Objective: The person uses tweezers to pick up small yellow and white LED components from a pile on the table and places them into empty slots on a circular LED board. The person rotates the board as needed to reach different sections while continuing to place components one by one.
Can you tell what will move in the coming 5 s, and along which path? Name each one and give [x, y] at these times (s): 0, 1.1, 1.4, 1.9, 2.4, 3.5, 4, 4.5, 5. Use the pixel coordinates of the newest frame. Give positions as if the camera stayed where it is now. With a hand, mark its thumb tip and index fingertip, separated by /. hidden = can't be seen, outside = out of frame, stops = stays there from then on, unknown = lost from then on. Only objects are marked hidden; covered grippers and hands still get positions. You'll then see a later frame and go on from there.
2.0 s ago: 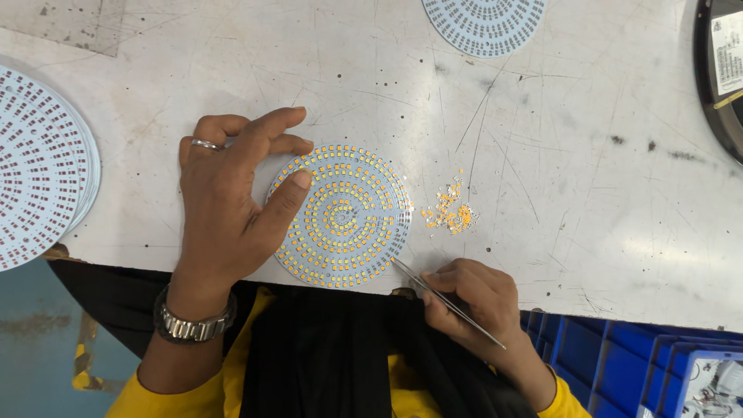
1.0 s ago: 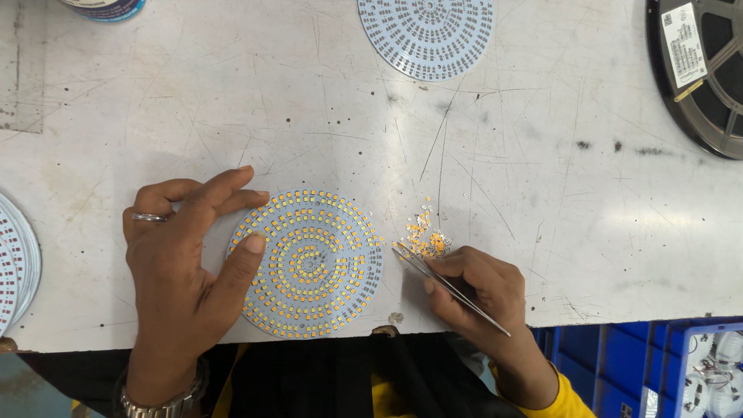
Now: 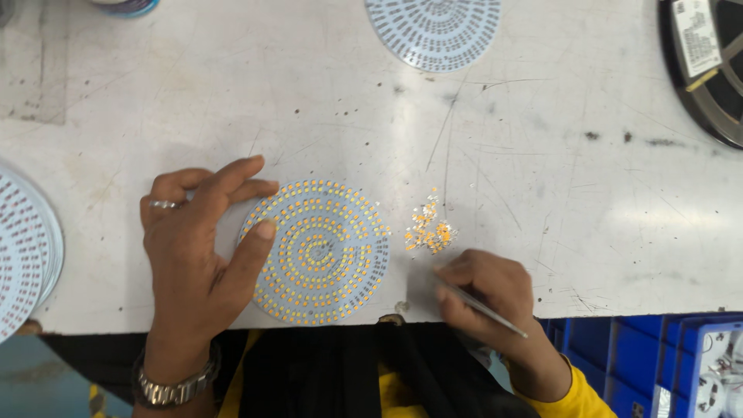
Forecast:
metal tweezers: [476, 304] [452, 303] [452, 298] [469, 280] [464, 283] [464, 281] [449, 299] [473, 282] [460, 287]
right hand: [434, 289]/[439, 275] [429, 301]/[433, 291] [427, 299]/[430, 287] [443, 267]/[452, 259] [437, 273]/[445, 261] [437, 272]/[445, 258] [426, 297]/[429, 286] [442, 281]/[444, 267] [436, 279]/[440, 268]

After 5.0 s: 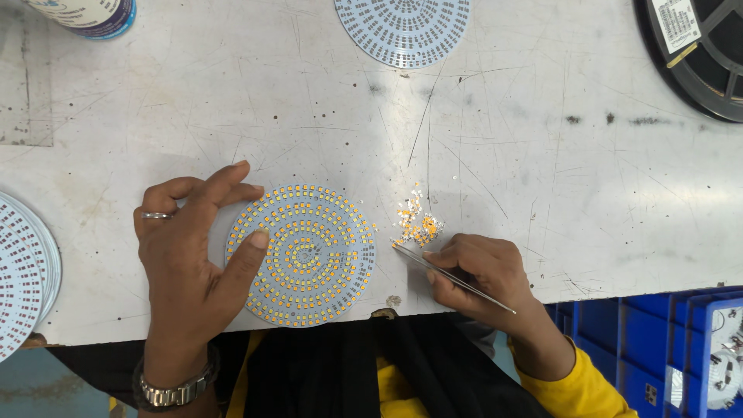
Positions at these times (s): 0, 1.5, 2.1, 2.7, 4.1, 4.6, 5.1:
metal tweezers: [455, 279] [454, 283] [455, 284] [439, 287] [457, 279] [456, 285] [437, 291]
right hand: [432, 272]/[434, 261] [431, 279]/[435, 265] [429, 280]/[433, 266] [416, 288]/[419, 280] [433, 279]/[439, 265] [432, 285]/[435, 271] [414, 292]/[417, 283]

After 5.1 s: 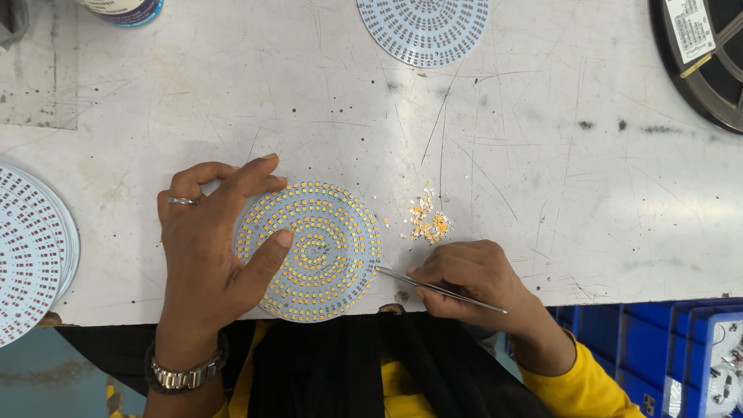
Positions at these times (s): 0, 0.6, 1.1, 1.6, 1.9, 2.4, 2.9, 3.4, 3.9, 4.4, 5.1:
metal tweezers: [442, 290] [469, 281] [466, 285] [456, 286] [445, 283] [470, 260] [493, 256] [483, 247] [427, 189] [461, 137] [386, 148]
round board with yellow LEDs: [308, 251] [307, 252] [307, 252] [309, 252] [308, 252] [312, 251] [277, 238] stops
pile of small yellow and white LED chips: [427, 218] [427, 218] [427, 218] [427, 218] [427, 218] [427, 218] [427, 218] [427, 218] [424, 191] [421, 171] [386, 186]
left hand: [294, 229]/[270, 162] [292, 230]/[268, 165] [293, 230]/[269, 166] [296, 233]/[271, 166] [297, 230]/[274, 164] [301, 220]/[277, 151] [292, 190]/[266, 131] [218, 223]/[174, 182] [238, 227]/[195, 189] [257, 231]/[217, 196] [248, 242]/[197, 206]
right hand: [419, 291]/[423, 282] [445, 271]/[453, 263] [441, 276]/[445, 264] [431, 284]/[434, 275] [424, 284]/[422, 274] [448, 261]/[447, 253] [506, 254]/[498, 263] [468, 249]/[458, 250] [417, 200]/[405, 193] [454, 126]/[441, 125] [366, 151]/[359, 154]

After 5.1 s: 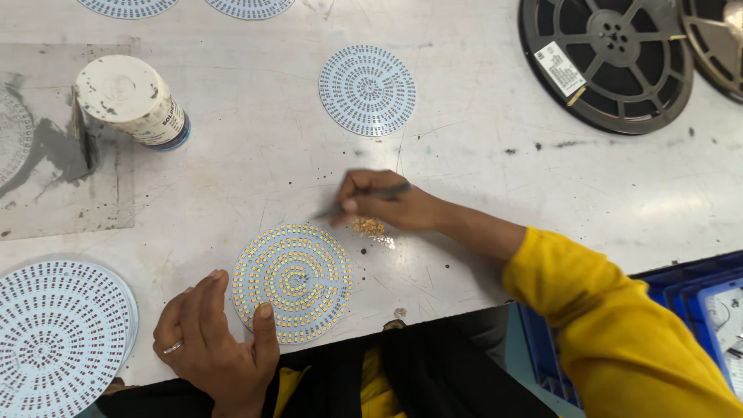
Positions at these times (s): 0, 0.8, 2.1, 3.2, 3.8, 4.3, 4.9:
metal tweezers: [366, 200] [422, 217] [433, 265] [432, 269] [429, 333] [416, 354] [424, 356]
round board with yellow LEDs: [291, 283] [291, 283] [291, 284] [291, 286] [290, 282] [299, 284] [315, 287]
pile of small yellow and white LED chips: [371, 229] [374, 210] [379, 214] stops
left hand: [265, 297]/[220, 275] [264, 313]/[217, 294] [263, 313]/[217, 293] [265, 322]/[216, 300] [264, 298]/[212, 276] [274, 302]/[232, 275] [281, 333]/[256, 307]
right hand: [350, 204]/[345, 209] [420, 216]/[405, 219] [414, 270]/[418, 255] [416, 273]/[418, 258] [411, 333]/[414, 321] [398, 345]/[402, 336] [405, 347]/[411, 339]

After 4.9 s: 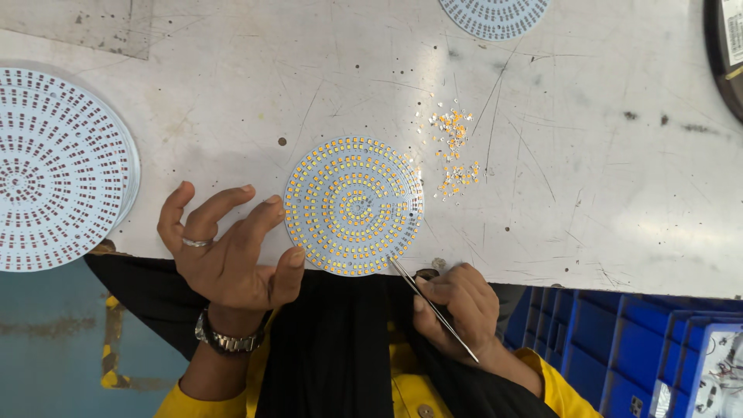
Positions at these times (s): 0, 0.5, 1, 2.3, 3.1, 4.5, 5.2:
metal tweezers: [434, 309] [428, 309] [484, 280] [525, 252] [513, 270] [570, 184] [637, 119]
pile of small yellow and white LED chips: [454, 145] [454, 145] [454, 145] [454, 145] [454, 145] [454, 145] [446, 159]
left hand: [297, 244]/[273, 207] [298, 250]/[273, 212] [256, 260]/[258, 245] [220, 274]/[203, 253] [250, 270]/[245, 251] [269, 250]/[250, 233] [284, 168]/[263, 120]
right hand: [417, 294]/[426, 288] [410, 292]/[420, 289] [448, 283]/[454, 265] [473, 252]/[485, 244] [463, 269]/[474, 264] [541, 187]/[538, 166] [440, 120]/[405, 83]

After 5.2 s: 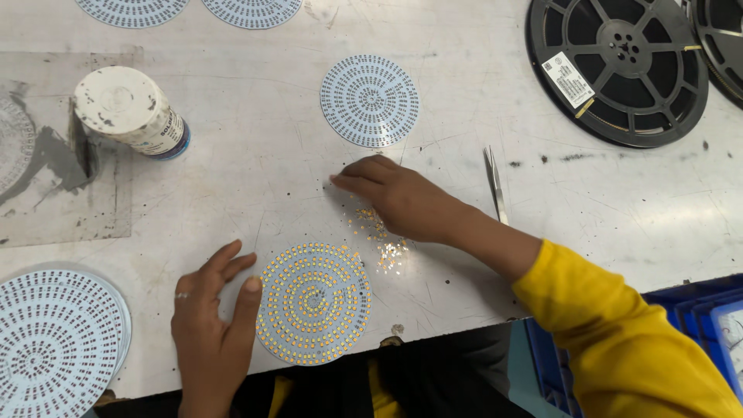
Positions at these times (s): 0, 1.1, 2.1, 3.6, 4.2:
pile of small yellow and white LED chips: [381, 238] [380, 240] [392, 225] [395, 237] hidden
left hand: [255, 281]/[232, 247] [262, 282]/[243, 255] [280, 295]/[260, 253] stops
right hand: [379, 203]/[340, 185] [422, 277]/[387, 252] [418, 203]/[403, 198] [411, 309]/[381, 249] [420, 251]/[401, 237]

